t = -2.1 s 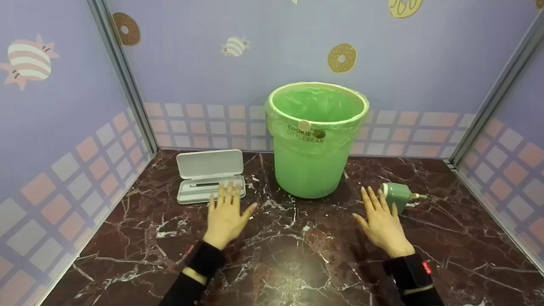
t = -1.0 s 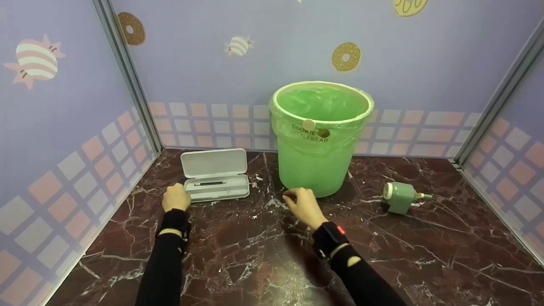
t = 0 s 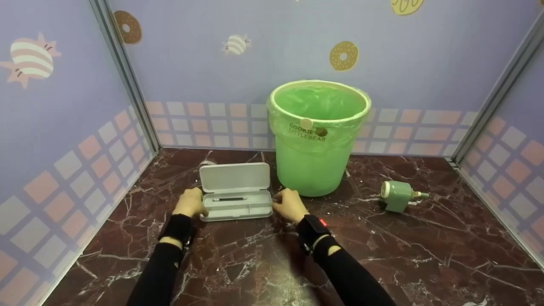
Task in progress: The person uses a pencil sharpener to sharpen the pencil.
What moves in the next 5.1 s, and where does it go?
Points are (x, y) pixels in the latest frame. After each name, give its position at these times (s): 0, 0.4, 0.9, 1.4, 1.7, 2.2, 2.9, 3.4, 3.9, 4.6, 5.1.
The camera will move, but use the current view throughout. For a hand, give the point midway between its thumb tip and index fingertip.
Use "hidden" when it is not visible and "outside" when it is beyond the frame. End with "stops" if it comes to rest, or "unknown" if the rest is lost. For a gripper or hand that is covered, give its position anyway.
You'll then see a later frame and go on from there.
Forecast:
white hinged pencil case: (236, 192) (249, 201) (274, 210) (296, 219) stops
black pencil: (230, 199) (243, 209) (267, 217) (287, 225) (288, 225) (288, 225) (287, 225) (287, 228) (287, 219) (288, 211) (289, 213)
left hand: (200, 208) (214, 216) (237, 225) (256, 233) (257, 234) (267, 216) (275, 220) (276, 223) (276, 214) (272, 206) (272, 206)
right hand: (270, 199) (281, 206) unknown

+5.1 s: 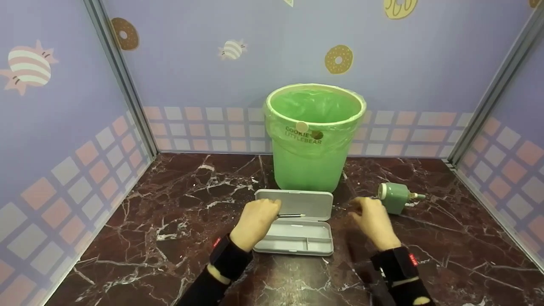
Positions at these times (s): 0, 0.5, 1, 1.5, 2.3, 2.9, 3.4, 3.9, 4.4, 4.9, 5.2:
black pencil: (286, 216) (285, 216) (284, 217) (284, 216) (288, 219) (312, 224) (322, 225) (328, 225) (332, 225) (335, 226) (341, 226)
green hand-crank pencil sharpener: (394, 197) (393, 197) (394, 197) (390, 206) (364, 227) (358, 231) stops
left hand: (269, 209) (269, 211) (271, 213) (269, 211) (274, 214) (293, 218) (305, 217) (313, 216) (318, 218) (322, 217) (329, 217)
right hand: (347, 206) (383, 185) (386, 193) (384, 202) (361, 222) (352, 226) (354, 227) (354, 227) (355, 227) (355, 227) (352, 224)

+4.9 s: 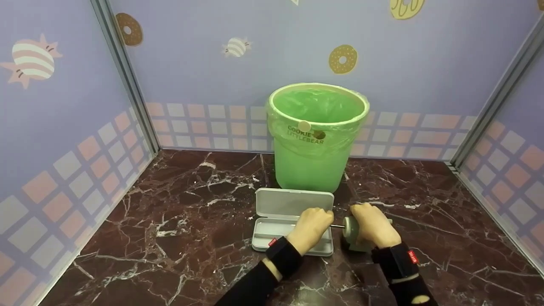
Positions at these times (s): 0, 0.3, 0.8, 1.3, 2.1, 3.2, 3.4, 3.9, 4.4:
left hand: (323, 217) (329, 218) (331, 218) (331, 219) (342, 216) (366, 227) stops
right hand: (355, 228) (353, 225) (354, 226) (354, 226) (364, 223) (381, 247) (382, 247) (383, 240) (384, 226)

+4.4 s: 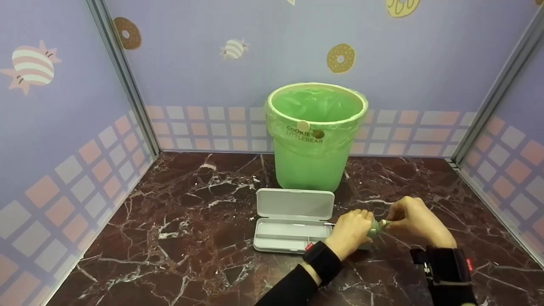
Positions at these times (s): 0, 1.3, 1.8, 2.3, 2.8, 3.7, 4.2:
right hand: (385, 223) (376, 219) (375, 235) (380, 244) (385, 239) (376, 213) (376, 225)

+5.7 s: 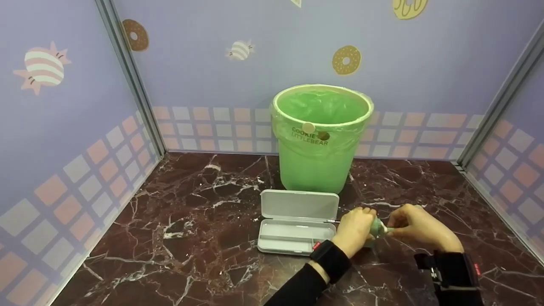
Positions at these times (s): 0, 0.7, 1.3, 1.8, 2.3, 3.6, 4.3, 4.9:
right hand: (386, 230) (385, 213) (381, 219) (381, 237) (385, 242) (385, 214) (379, 210) (379, 230)

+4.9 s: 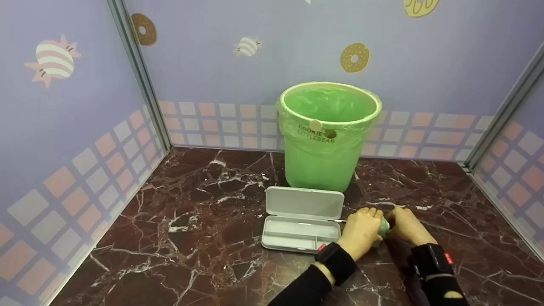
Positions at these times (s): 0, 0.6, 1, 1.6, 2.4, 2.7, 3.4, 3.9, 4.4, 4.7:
right hand: (383, 230) (387, 244) (393, 240) (391, 217) (386, 216) (382, 228) (389, 243) (395, 234) (391, 214) (387, 208)

